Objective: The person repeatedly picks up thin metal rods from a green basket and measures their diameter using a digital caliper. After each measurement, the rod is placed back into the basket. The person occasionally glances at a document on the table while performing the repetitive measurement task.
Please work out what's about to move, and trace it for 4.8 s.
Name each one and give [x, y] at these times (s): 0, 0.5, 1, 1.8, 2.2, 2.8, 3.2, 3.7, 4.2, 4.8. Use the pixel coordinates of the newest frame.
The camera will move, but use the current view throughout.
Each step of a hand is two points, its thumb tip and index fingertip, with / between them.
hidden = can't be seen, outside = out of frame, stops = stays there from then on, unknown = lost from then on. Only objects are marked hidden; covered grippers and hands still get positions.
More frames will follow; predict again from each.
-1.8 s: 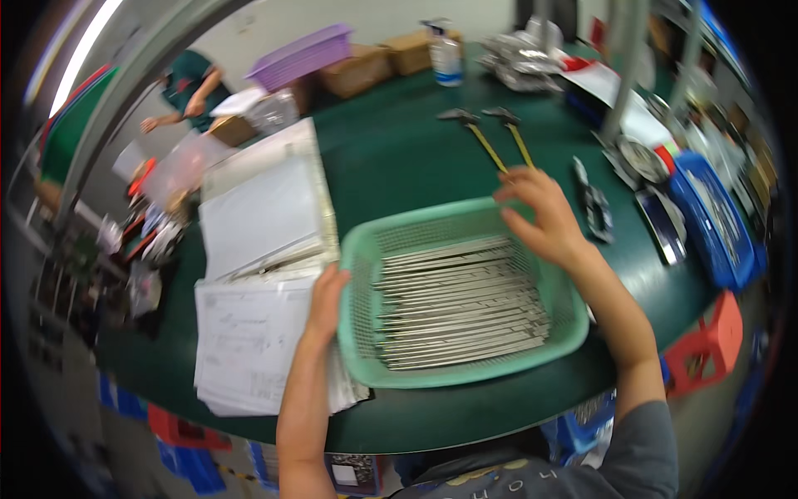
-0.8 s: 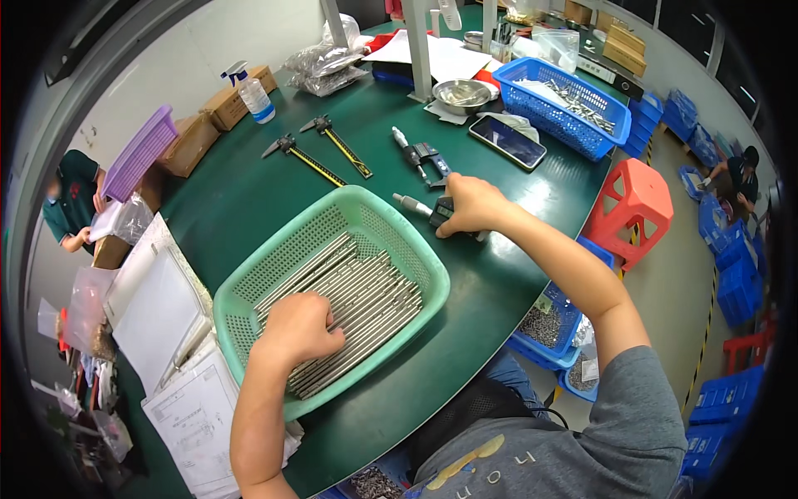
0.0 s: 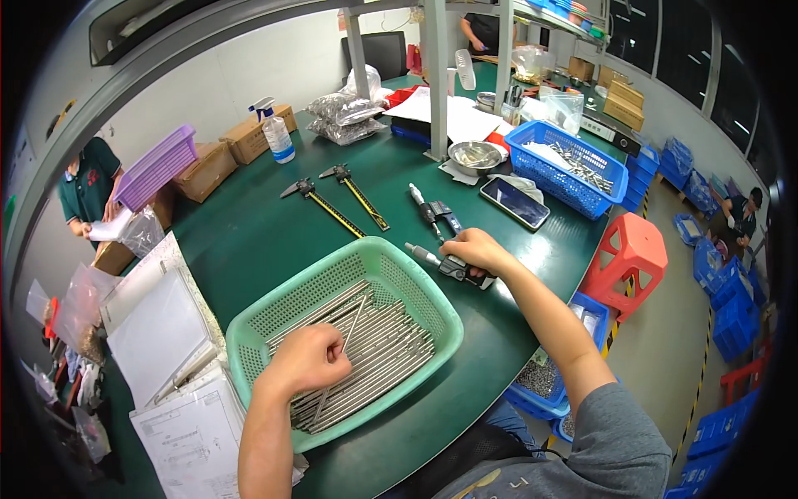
digital micrometer: [455, 267] [456, 188] [326, 270] [325, 280] [330, 280] [332, 281] stops
thin metal rod: [339, 357] [303, 283] [240, 295] [240, 295] [239, 295] [244, 289] [243, 278] [244, 282] [239, 284] [236, 285]
left hand: [343, 359]/[330, 358] [294, 274]/[303, 280] [229, 288]/[239, 288] [229, 292]/[241, 295] [230, 291]/[242, 293] [239, 284]/[246, 283] [265, 284]/[262, 272] [265, 285]/[264, 276] [255, 280]/[259, 276] [250, 277]/[258, 279]
right hand: [447, 249]/[462, 262] [461, 158]/[428, 164] [311, 244]/[308, 258] [304, 269]/[311, 265] [309, 274]/[313, 266] [312, 273]/[314, 264] [315, 282]/[315, 271] stops

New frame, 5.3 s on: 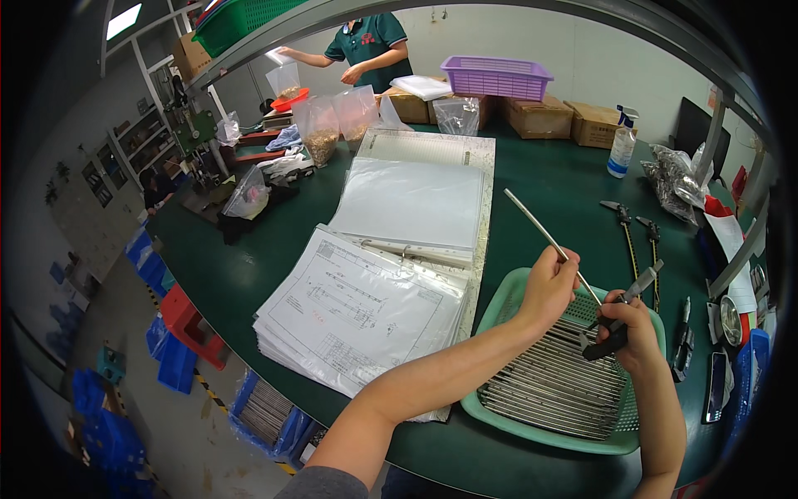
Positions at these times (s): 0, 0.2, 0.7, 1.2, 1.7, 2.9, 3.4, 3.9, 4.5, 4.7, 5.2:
digital micrometer: [616, 324] [616, 324] [616, 325] [615, 325] [614, 326] [604, 334] [596, 333] [594, 335] [591, 334] [593, 336] [603, 335]
thin metal rod: [556, 247] [556, 246] [557, 247] [556, 247] [555, 250] [557, 263] [563, 270] [568, 277] [563, 277] [569, 276] [577, 275]
left hand: [574, 259]/[577, 260] [574, 260]/[577, 260] [575, 265]/[576, 261] [574, 264]/[576, 260] [573, 262]/[575, 260] [567, 266]/[570, 265] [551, 239]/[539, 257] unknown
right hand: [609, 307]/[611, 300] [608, 307]/[611, 300] [608, 308]/[610, 300] [608, 307]/[610, 300] [606, 314]/[607, 306] [599, 318]/[595, 317] [589, 313]/[587, 317] [587, 314]/[582, 320] stops

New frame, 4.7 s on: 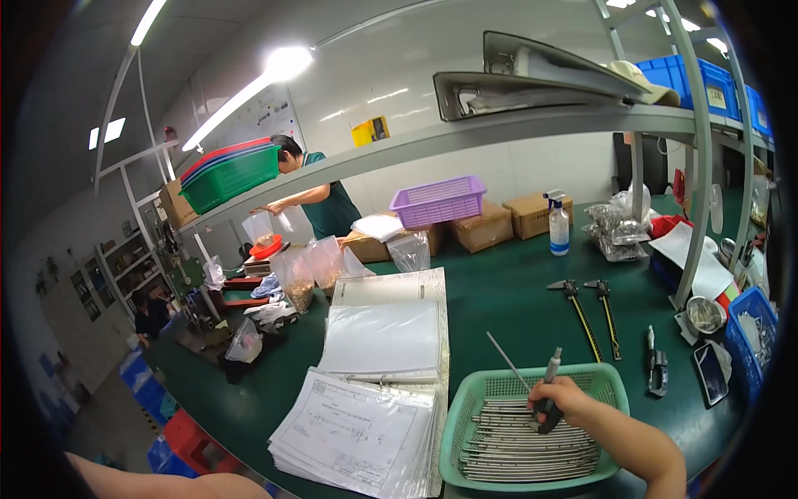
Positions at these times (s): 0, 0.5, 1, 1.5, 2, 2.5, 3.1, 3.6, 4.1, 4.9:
thin metal rod: [512, 367] [521, 364] [510, 367] [511, 367] [495, 363] [509, 361] [510, 367] [499, 359] [502, 340] [481, 350]
left hand: [215, 493]/[211, 491] [213, 474]/[212, 471] [224, 463]/[225, 460] [199, 467]/[200, 465] [510, 360]/[515, 365] [529, 376]/[527, 387] [520, 374]/[523, 385] [528, 378]/[529, 381] [532, 384]/[526, 381] [524, 373]/[518, 371]
right hand: [533, 395]/[533, 401] [537, 394]/[535, 399] [532, 394]/[531, 398] [533, 393]/[533, 397] [533, 386]/[530, 392] [538, 387]/[533, 390] [539, 389]/[537, 391] [540, 395]/[537, 394] [540, 395]/[535, 397] [550, 381]/[537, 385]

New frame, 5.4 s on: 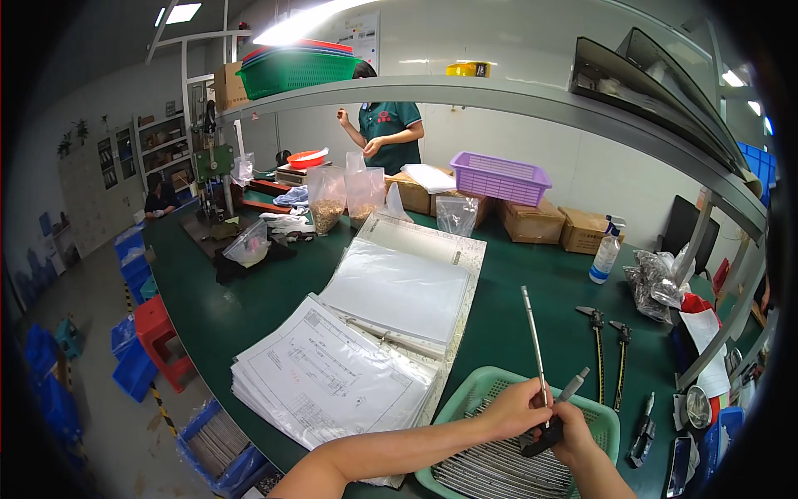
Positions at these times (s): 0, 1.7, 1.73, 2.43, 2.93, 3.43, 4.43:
digital micrometer: [552, 423] [550, 425] [550, 425] [550, 425] [553, 422] [572, 413] [586, 406]
thin metal rod: [537, 349] [549, 359] [549, 359] [551, 358] [546, 355] [516, 358] [520, 361]
left hand: [549, 412]/[546, 404] [545, 427]/[543, 418] [545, 427]/[544, 418] [546, 427]/[545, 417] [551, 420]/[549, 413] [547, 388]/[543, 389] [544, 402]/[543, 396]
right hand: [551, 409]/[542, 408] [547, 409]/[538, 408] [547, 410]/[538, 408] [548, 408]/[539, 406] [553, 408]/[542, 407] [601, 381]/[567, 395] [627, 374]/[582, 385]

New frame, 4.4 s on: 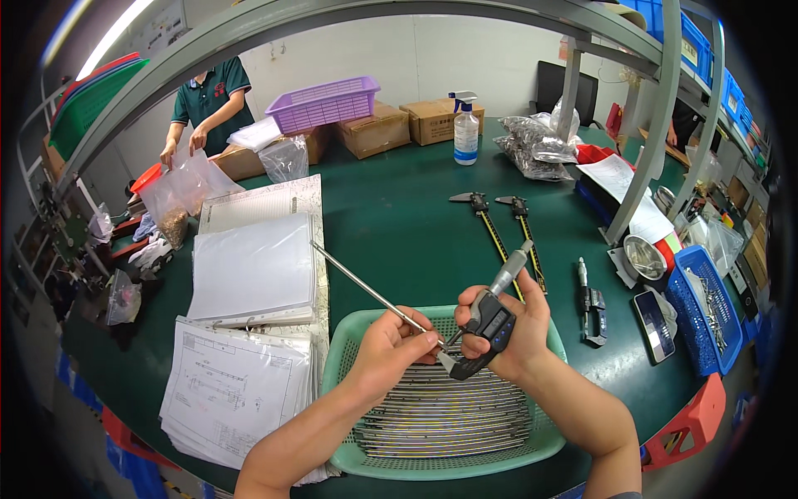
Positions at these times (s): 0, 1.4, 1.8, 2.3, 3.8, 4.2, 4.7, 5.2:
thin metal rod: [379, 298] [384, 301] [385, 300] [389, 302] [396, 309] [408, 303] stops
left hand: [432, 334]/[430, 326] [433, 338]/[429, 330] [435, 338]/[431, 330] [440, 341]/[437, 333] [424, 327]/[431, 325] [443, 326]/[448, 324] [443, 326]/[450, 323] unknown
right hand: [530, 264]/[471, 299] [524, 261]/[471, 303] [526, 263]/[469, 302] [526, 263]/[471, 302] [526, 263]/[469, 299] [533, 263]/[484, 296] stops

